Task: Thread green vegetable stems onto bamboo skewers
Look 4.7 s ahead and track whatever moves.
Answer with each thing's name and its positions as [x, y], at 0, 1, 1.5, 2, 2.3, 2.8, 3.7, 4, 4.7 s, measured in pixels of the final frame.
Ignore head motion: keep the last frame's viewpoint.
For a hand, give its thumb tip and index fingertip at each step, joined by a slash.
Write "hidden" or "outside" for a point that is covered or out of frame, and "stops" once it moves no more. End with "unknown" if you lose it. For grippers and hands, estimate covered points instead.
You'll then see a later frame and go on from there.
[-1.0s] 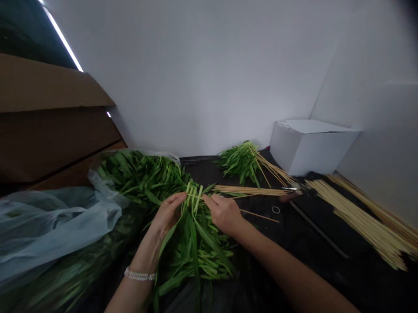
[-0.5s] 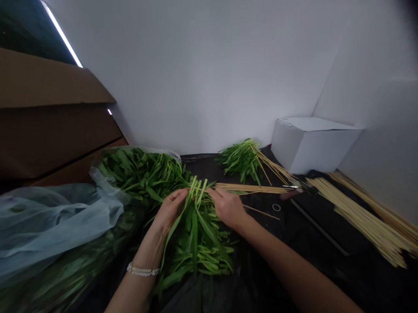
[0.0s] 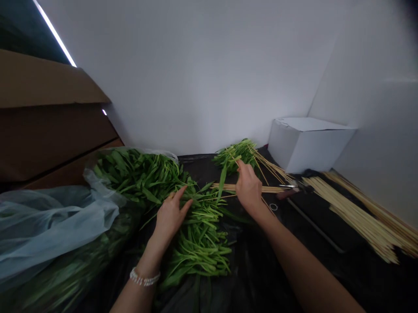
bamboo skewer with leafy green stems: [231, 159] [224, 165] [224, 164] [212, 176] [201, 188] [194, 196] [195, 197] [195, 198] [172, 186]
single leafy green stem: hidden [205, 219] [200, 196] [180, 189] [168, 185] [181, 188] [183, 188] [185, 189] [157, 182]
left hand: [191, 200]/[188, 190] [209, 223]/[211, 219] [199, 200]/[201, 196] unknown
right hand: [243, 175]/[237, 161] [236, 179]/[229, 165] [235, 179]/[228, 165] [228, 181]/[220, 175] [218, 189]/[211, 184] [211, 199]/[203, 193] [211, 201]/[202, 194] [211, 202]/[202, 195] [216, 189]/[213, 182]

